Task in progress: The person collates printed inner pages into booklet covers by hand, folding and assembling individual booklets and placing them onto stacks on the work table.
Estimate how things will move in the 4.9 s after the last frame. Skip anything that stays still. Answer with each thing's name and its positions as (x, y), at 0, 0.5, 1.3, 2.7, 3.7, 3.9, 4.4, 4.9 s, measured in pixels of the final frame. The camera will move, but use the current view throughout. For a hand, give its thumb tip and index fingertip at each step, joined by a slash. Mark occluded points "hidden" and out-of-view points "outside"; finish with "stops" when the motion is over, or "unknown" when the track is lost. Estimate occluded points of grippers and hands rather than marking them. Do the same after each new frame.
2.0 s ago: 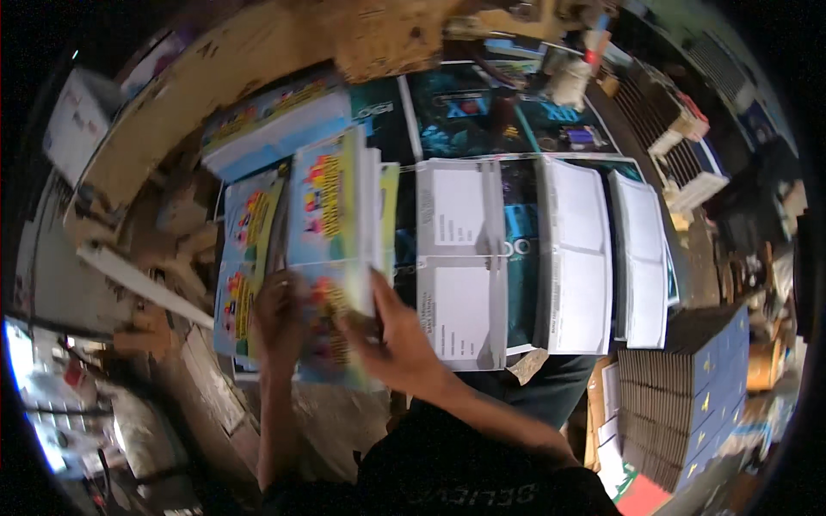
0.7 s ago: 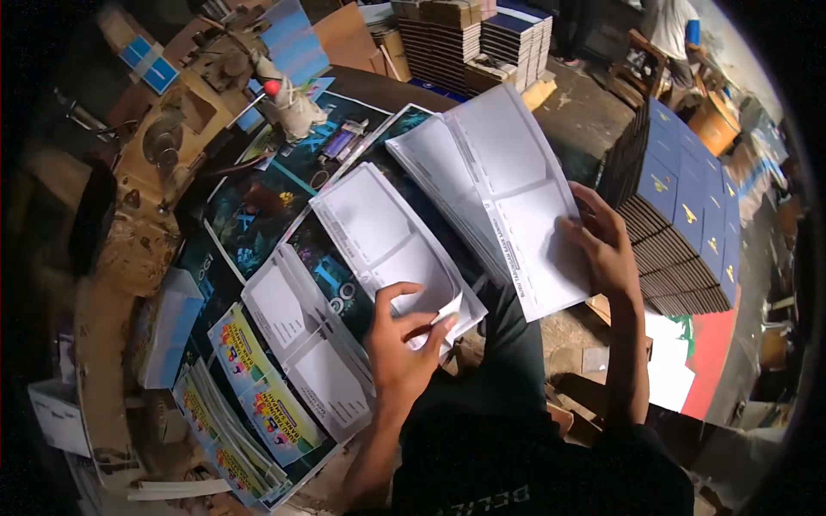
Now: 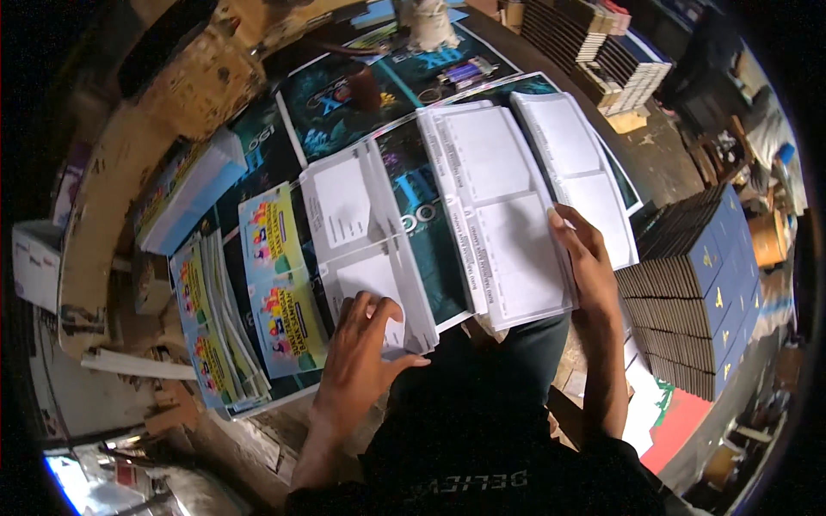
white printed inner sheet: (503, 206) (413, 220) hidden hidden hidden hidden hidden hidden
grey printed title sheet: (363, 248) (337, 248) (341, 239) hidden hidden hidden hidden hidden
colorful booklet cover: (281, 280) (281, 280) (266, 284) (201, 322) stops
white printed inner sheet: (577, 174) (577, 174) (577, 174) (595, 186) hidden hidden hidden hidden
white printed inner sheet: hidden (487, 189) (487, 189) (487, 189) (493, 206) (494, 207) (451, 193) (414, 238)
grey printed title sheet: hidden hidden hidden (360, 246) (360, 246) (360, 246) (347, 255) (338, 252)
left hand: (420, 348)/(397, 322) (362, 343)/(360, 342) (259, 368)/(256, 356) (490, 278)/(486, 246) (460, 318)/(446, 292) (412, 353)/(395, 326) (369, 352)/(356, 350) (362, 356)/(346, 364)
right hand: (556, 218)/(564, 210) (468, 261)/(477, 204) (365, 279)/(371, 225) (622, 226)/(638, 213) (549, 224)/(550, 208) (534, 231)/(552, 206) (500, 239)/(510, 184) (445, 275)/(445, 224)

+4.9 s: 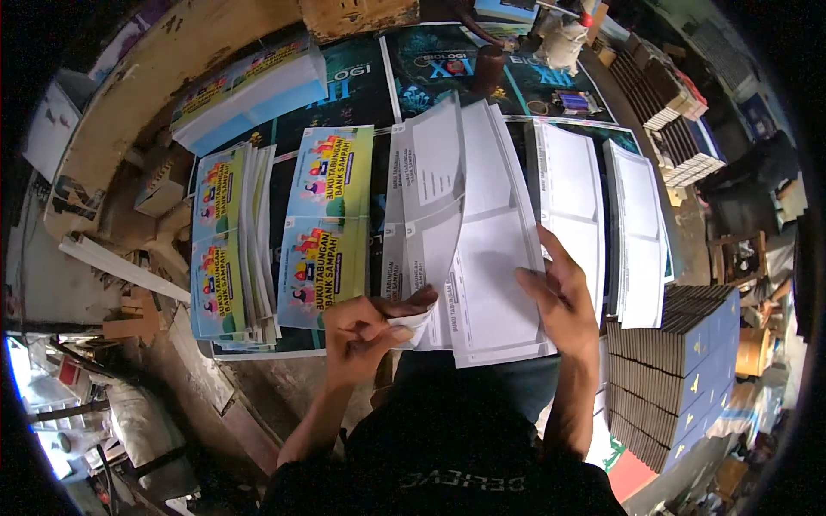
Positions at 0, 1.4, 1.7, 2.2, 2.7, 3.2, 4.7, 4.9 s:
colorful booklet cover: (325, 222) (308, 233) (198, 219) (217, 238) stops
white printed inner sheet: (636, 235) (636, 235) (636, 235) (628, 237) (663, 277) hidden hidden hidden
white printed inner sheet: (570, 213) (570, 213) (570, 213) (570, 213) (565, 217) (562, 228) hidden hidden
grey printed title sheet: hidden (438, 225) (438, 225) (438, 225) (438, 225) (438, 225) (471, 232) (465, 232)
left hand: (411, 330)/(392, 334) (263, 272)/(252, 253) (234, 252)/(217, 231) (329, 200)/(318, 170) (578, 310)/(582, 280) (561, 323)/(570, 297) (357, 312)/(356, 271) (338, 315)/(338, 278)
right hand: (517, 278)/(529, 230) (339, 295)/(353, 229) (475, 271)/(495, 223) (652, 272)/(669, 269) (686, 310)/(691, 295) (601, 271)/(610, 248) (522, 248)/(532, 235) (488, 269)/(510, 225)

